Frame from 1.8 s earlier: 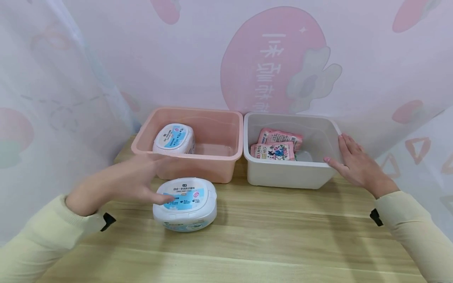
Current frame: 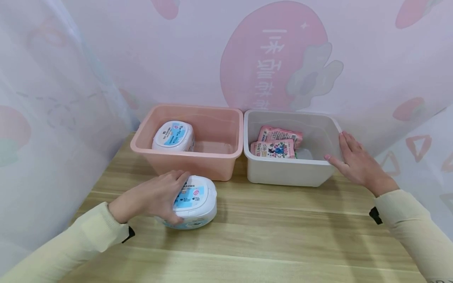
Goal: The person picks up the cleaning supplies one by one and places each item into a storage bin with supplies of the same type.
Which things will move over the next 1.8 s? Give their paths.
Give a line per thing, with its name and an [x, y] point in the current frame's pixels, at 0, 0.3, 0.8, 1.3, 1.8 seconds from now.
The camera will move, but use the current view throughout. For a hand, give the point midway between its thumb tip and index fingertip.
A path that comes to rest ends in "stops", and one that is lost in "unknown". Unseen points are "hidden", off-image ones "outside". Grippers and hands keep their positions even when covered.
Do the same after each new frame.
white oval tub with blue label: [185, 201] [186, 202] [190, 204] [192, 199] [196, 178]
left hand: [182, 195] [183, 195] [187, 197] [189, 190] [194, 171]

